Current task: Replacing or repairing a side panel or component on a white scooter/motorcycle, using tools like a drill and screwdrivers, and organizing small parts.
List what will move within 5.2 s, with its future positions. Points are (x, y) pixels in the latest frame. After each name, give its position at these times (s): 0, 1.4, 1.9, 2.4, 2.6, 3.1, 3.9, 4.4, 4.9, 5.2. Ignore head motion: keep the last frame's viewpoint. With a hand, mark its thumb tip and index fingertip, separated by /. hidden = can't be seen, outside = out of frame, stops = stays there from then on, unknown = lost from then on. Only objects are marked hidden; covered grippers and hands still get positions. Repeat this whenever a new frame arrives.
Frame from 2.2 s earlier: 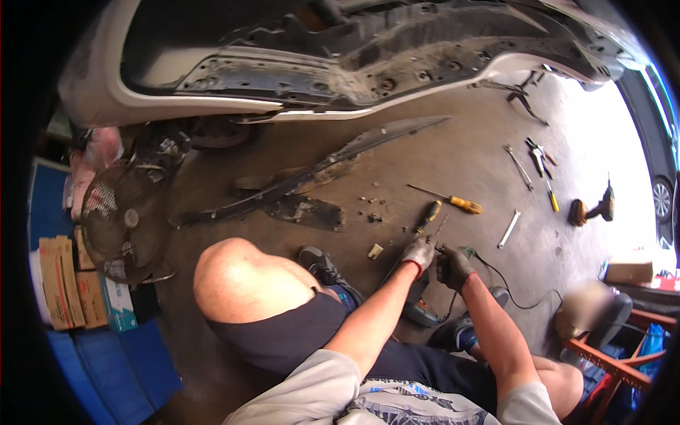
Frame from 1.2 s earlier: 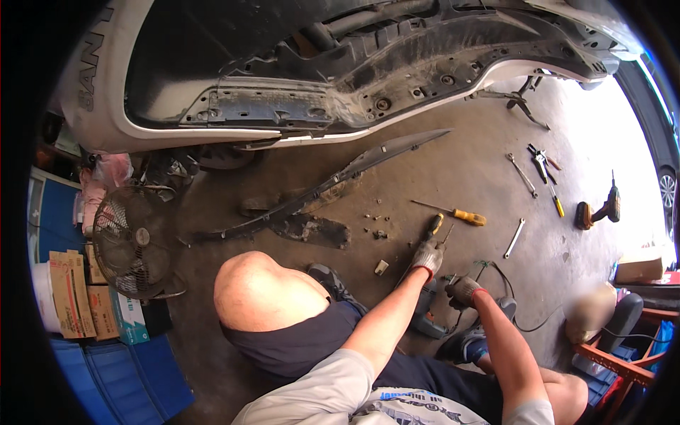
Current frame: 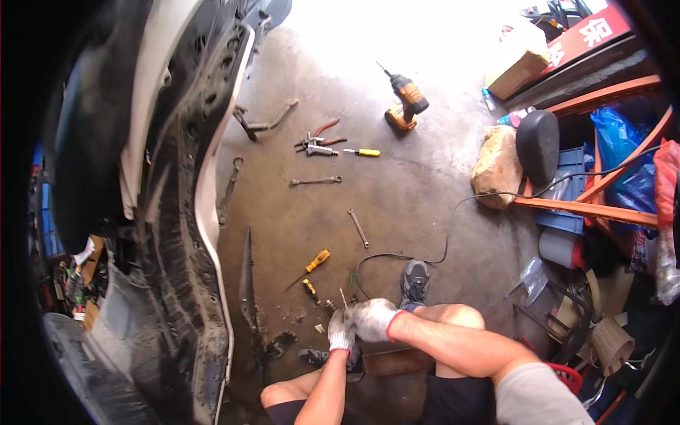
long thin drill bit: (343, 297) hidden hidden hidden hidden outside hidden hidden (62, 104) (54, 145)
left hand: (347, 312)/(349, 313) outside unknown
right hand: (356, 328)/(355, 319) (550, 178)/(548, 184) outside outside outside outside unknown

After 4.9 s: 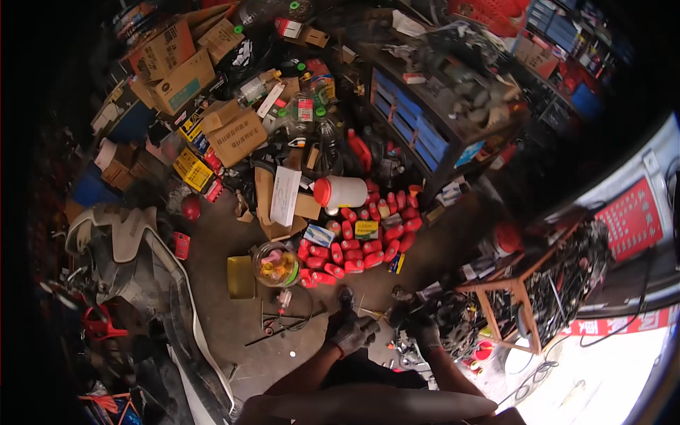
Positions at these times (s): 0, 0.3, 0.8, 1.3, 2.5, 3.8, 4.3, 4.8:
long thin drill bit: (380, 354) (359, 278) hidden hidden hidden hidden hidden hidden
blue plastic drawer: (385, 90) (385, 90) (385, 90) (380, 87) (367, 83) stops
left hand: (376, 325)/(378, 331) (360, 252)/(363, 255) (344, 179)/(344, 188) (380, 95)/(382, 101) (351, 100)/(357, 106) (353, 97)/(354, 97) stops
right hand: (404, 324)/(405, 317) (407, 173)/(417, 163) (439, 75)/(452, 64) (442, 73)/(454, 60) stops

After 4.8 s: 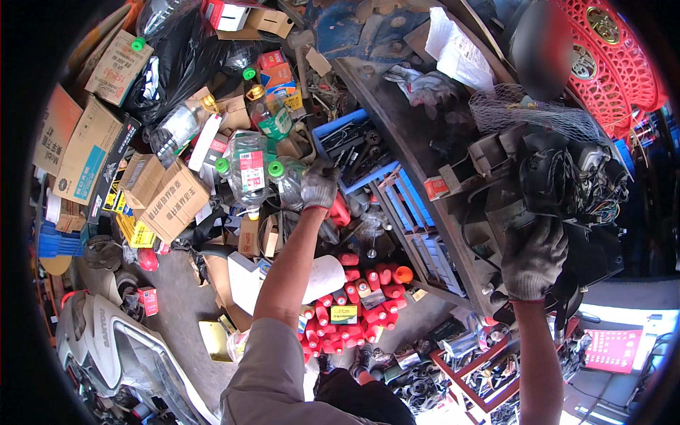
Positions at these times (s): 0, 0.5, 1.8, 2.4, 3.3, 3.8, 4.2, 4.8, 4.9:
long thin drill bit: hidden hidden hidden hidden hidden (346, 313) (348, 375) (335, 402) (332, 405)
small black tray of bits and hex keys: (344, 141) (344, 141) (344, 141) (355, 144) (333, 160) (336, 355) outside outside outside
left hand: (337, 170)/(332, 164) (334, 163)/(330, 161) (353, 142)/(365, 150) (344, 143)/(356, 146) (332, 164)/(338, 173) (335, 323)/(333, 333) (331, 384)/(330, 391) (328, 402)/(327, 410) (326, 404)/(325, 412)

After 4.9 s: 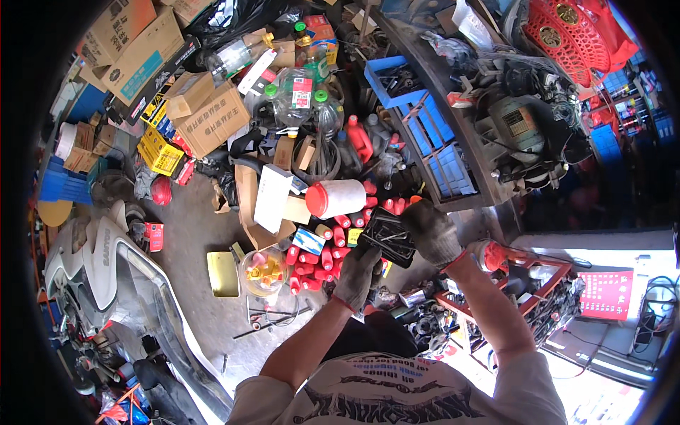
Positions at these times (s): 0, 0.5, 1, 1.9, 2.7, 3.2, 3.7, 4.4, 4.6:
long thin drill bit: (384, 248) (377, 258) (358, 258) hidden hidden hidden hidden hidden hidden
small black tray of bits and hex keys: (389, 238) (382, 248) (368, 250) (351, 249) (367, 253) (342, 255) (295, 292) (289, 316) (287, 323)
thick steel bit: hidden hidden (414, 212) (405, 139) hidden hidden hidden hidden hidden
left hand: (377, 248)/(375, 259) (369, 259)/(367, 262) (351, 260)/(349, 267) (341, 264)/(339, 278) (363, 269)/(365, 277) (332, 275)/(344, 282) (267, 319)/(279, 283) (266, 338)/(272, 308) (266, 344)/(270, 312)
right hand: (410, 223)/(408, 217) (403, 229)/(401, 223) (429, 217)/(426, 210) (410, 142)/(408, 140) (390, 85)/(390, 81) (357, 227)/(343, 229) (311, 270)/(298, 263) (292, 302)/(278, 289) (296, 303)/(281, 296)

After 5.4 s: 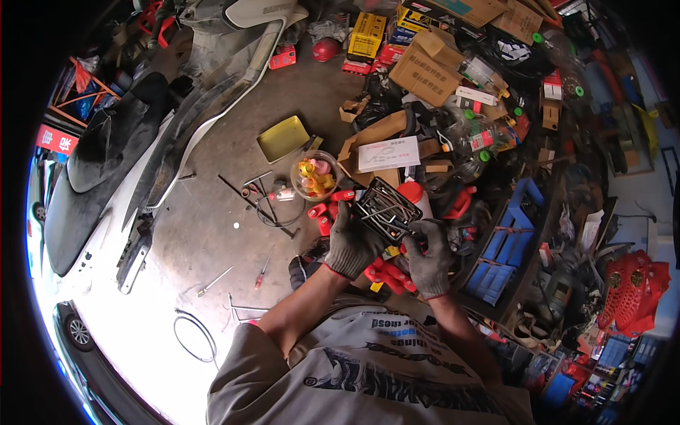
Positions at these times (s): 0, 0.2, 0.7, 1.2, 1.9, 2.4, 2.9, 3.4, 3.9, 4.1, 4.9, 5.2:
left hand: (340, 198)/(383, 191) (343, 198)/(381, 191) (348, 200)/(382, 191) (352, 201)/(385, 193) (356, 203)/(386, 195) (378, 211)/(393, 202) (377, 208)/(390, 197) (379, 212)/(389, 197) (381, 211)/(389, 195) (381, 211)/(389, 195) (383, 212)/(393, 199) (381, 212)/(392, 202)
right hand: (408, 238)/(415, 227) (407, 236)/(412, 229) (413, 220)/(417, 218) (392, 240)/(388, 233) (385, 238)/(380, 223) (390, 237)/(386, 222) (400, 245)/(400, 233) (405, 248)/(409, 237) (395, 246)/(397, 240) (397, 247)/(403, 241) (397, 245)/(395, 240) (401, 245)/(396, 238)

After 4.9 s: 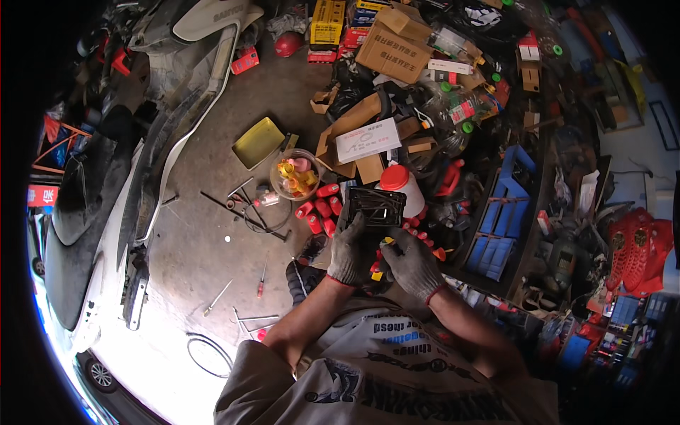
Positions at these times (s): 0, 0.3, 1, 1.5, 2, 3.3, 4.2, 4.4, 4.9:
small black tray of bits and hex keys: (375, 208) (372, 208) (373, 213) (372, 212) (384, 221) (501, 188) (504, 170) hidden hidden
short silver drill bit: hidden hidden (376, 234) (399, 223) hidden hidden hidden hidden hidden
left hand: (363, 214)/(373, 196) (361, 214)/(372, 199) (358, 215)/(371, 198) (360, 218)/(378, 205) (379, 230)/(389, 208) (491, 170)/(490, 170) (508, 174)/(504, 167) (506, 163)/(502, 155) (499, 167)/(494, 156)
right hand: (385, 243)/(382, 237) (389, 243)/(383, 236) (383, 238)/(386, 240) (416, 231)/(420, 233) (426, 219)/(418, 207) (562, 265)/(571, 266) (559, 277)/(568, 279) (552, 267)/(560, 269) (551, 266)/(561, 270)

